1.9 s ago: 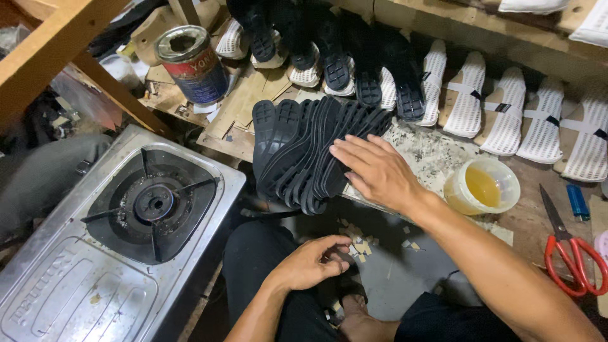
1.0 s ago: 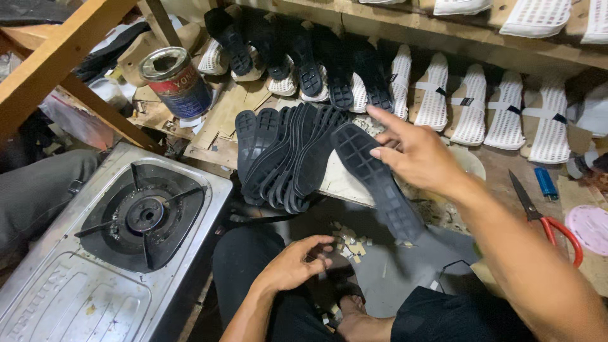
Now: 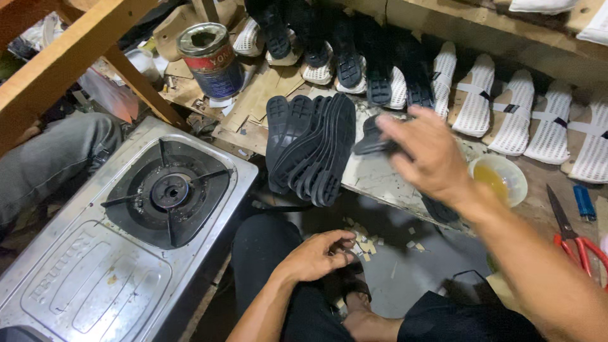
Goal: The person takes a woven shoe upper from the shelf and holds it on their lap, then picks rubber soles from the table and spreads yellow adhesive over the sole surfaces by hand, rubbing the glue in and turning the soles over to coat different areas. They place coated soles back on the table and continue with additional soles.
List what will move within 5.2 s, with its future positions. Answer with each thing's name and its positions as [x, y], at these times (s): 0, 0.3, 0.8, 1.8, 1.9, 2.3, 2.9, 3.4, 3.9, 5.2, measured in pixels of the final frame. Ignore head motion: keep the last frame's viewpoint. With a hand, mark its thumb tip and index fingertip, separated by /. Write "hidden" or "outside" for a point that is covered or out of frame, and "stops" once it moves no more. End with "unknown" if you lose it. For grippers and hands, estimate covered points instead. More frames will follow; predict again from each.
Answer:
black rubber sole: [382, 141] [441, 162] [397, 172] [360, 275] [361, 292] [351, 307] [382, 329] [377, 295] [373, 302] [371, 282]
left hand: [345, 258]/[353, 237] [345, 261]/[352, 240] [335, 263]/[344, 243] [355, 265]/[363, 258] [359, 275]/[367, 269] [356, 286]/[364, 275] [381, 313]/[396, 293] [373, 276]/[381, 263] [367, 289]/[375, 273] [366, 288]/[376, 272]
right hand: [394, 151]/[381, 120] [460, 143]/[487, 51] [381, 214]/[390, 171] [459, 217]/[479, 193] [460, 209]/[483, 175] [478, 212]/[495, 222] [448, 302]/[435, 282] [406, 334]/[406, 305] [395, 332]/[401, 300] [405, 341]/[400, 312]

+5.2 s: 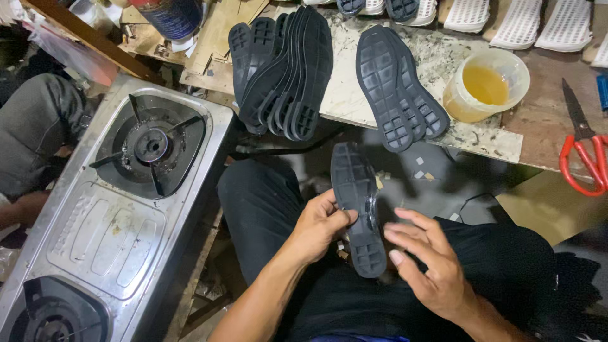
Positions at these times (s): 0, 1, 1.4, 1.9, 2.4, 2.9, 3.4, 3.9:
black rubber sole: [358, 209] [376, 230] [389, 236] [399, 246] [397, 236] [380, 214] [359, 188] [366, 221]
left hand: [353, 215]/[363, 199] [371, 252]/[384, 233] [386, 256]/[396, 240] [395, 265]/[391, 258] [388, 254]/[402, 236] [371, 229]/[385, 205] [357, 204]/[365, 183] [365, 243]/[385, 231]
right hand: [394, 261]/[387, 234] [479, 98]/[510, 95] [436, 76]/[432, 84] [448, 106]/[469, 78] [490, 123]/[510, 125] [405, 245]/[389, 232] [405, 248]/[386, 246] [432, 236]/[449, 181]

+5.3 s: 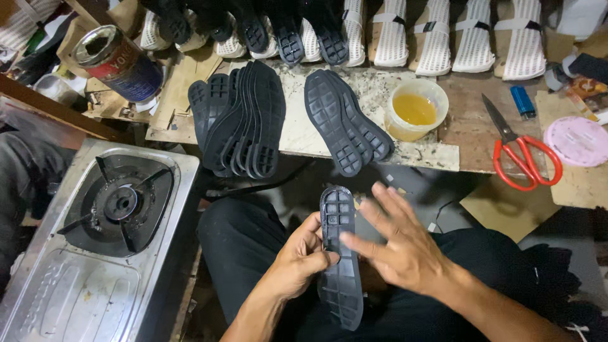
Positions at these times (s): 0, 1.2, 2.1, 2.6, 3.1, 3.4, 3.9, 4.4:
black rubber sole: [339, 256] [340, 244] [309, 211] [324, 234] [330, 286] [319, 277] [327, 262] [320, 268]
left hand: [334, 259]/[343, 215] [335, 262]/[345, 216] [323, 235]/[312, 195] [323, 272]/[325, 234] [274, 242]/[330, 226] [283, 239]/[321, 217] [310, 237]/[332, 209] [304, 236]/[324, 207]
right hand: [368, 244]/[340, 232] [373, 242]/[353, 232] [370, 252]/[349, 250] [375, 246]/[377, 191] [387, 139]/[400, 115] [405, 115]/[417, 107] [333, 291]/[324, 261] [338, 267]/[341, 223]

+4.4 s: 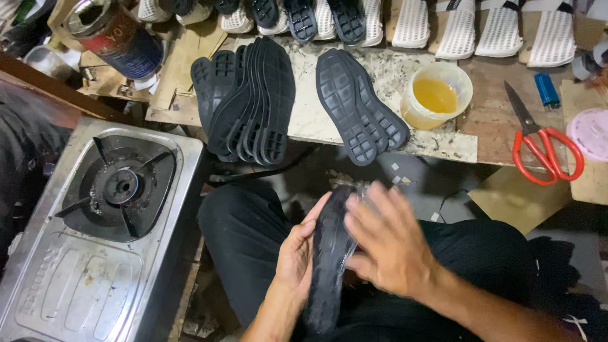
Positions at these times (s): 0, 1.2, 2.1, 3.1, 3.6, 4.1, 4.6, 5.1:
black rubber sole: [329, 258] [308, 225] [311, 200] outside [379, 2] stops
black rubber sole: [345, 106] [345, 106] [345, 106] [345, 106] [345, 106] [350, 108] [325, 220] [326, 234]
left hand: [313, 225]/[333, 196] [249, 220]/[308, 190] [251, 200]/[302, 160] [332, 202]/[342, 184] [352, 211]/[354, 193] [335, 199]/[343, 176] [320, 205]/[330, 201] [318, 213]/[332, 204]
right hand: [349, 258]/[352, 214] [412, 132]/[431, 102] [319, 309]/[305, 271] [403, 4]/outside [362, 69]/[360, 25] [358, 155]/[356, 121] [412, 119]/[430, 84] [421, 159]/[422, 153]

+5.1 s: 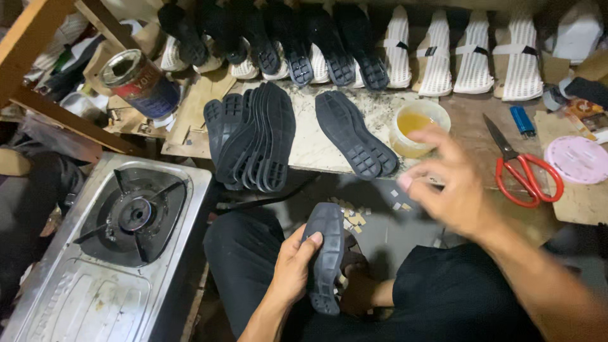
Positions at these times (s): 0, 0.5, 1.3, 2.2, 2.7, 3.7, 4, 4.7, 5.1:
black rubber sole: [325, 257] [346, 276] [341, 243] [326, 230] [318, 215] [343, 261] [339, 265] [355, 266] [344, 241]
left hand: [317, 237]/[330, 229] [342, 253]/[356, 242] [341, 260]/[348, 239] [328, 248]/[331, 219] [336, 238]/[327, 212] [344, 270]/[346, 238] [337, 267]/[341, 235] [352, 273]/[357, 233] [346, 254]/[345, 222]
right hand: [407, 184]/[408, 179] [393, 235]/[368, 220] [374, 263]/[370, 234] [373, 274]/[354, 275] [374, 273]/[356, 262] [395, 161]/[411, 128] [415, 157]/[429, 153] [391, 245]/[365, 229] [373, 269]/[368, 241]

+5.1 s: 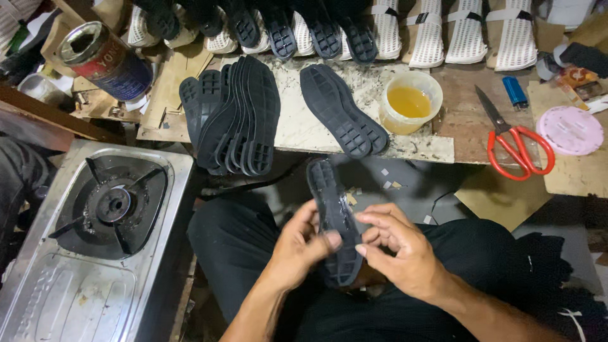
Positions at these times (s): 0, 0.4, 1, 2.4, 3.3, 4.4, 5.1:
black rubber sole: [334, 221] [324, 222] [314, 206] [306, 262] [325, 240] [361, 153] outside
left hand: [337, 235]/[335, 202] [327, 248]/[327, 197] [324, 227]/[312, 182] [254, 236]/[311, 206] [275, 207]/[333, 185] [280, 193]/[287, 174] [323, 206]/[326, 224]
right hand: [364, 249]/[359, 220] [368, 239]/[344, 234] [366, 234]/[347, 230] [398, 129]/[412, 114] [329, 261]/[322, 225] [398, 202]/[400, 159] [413, 29]/outside

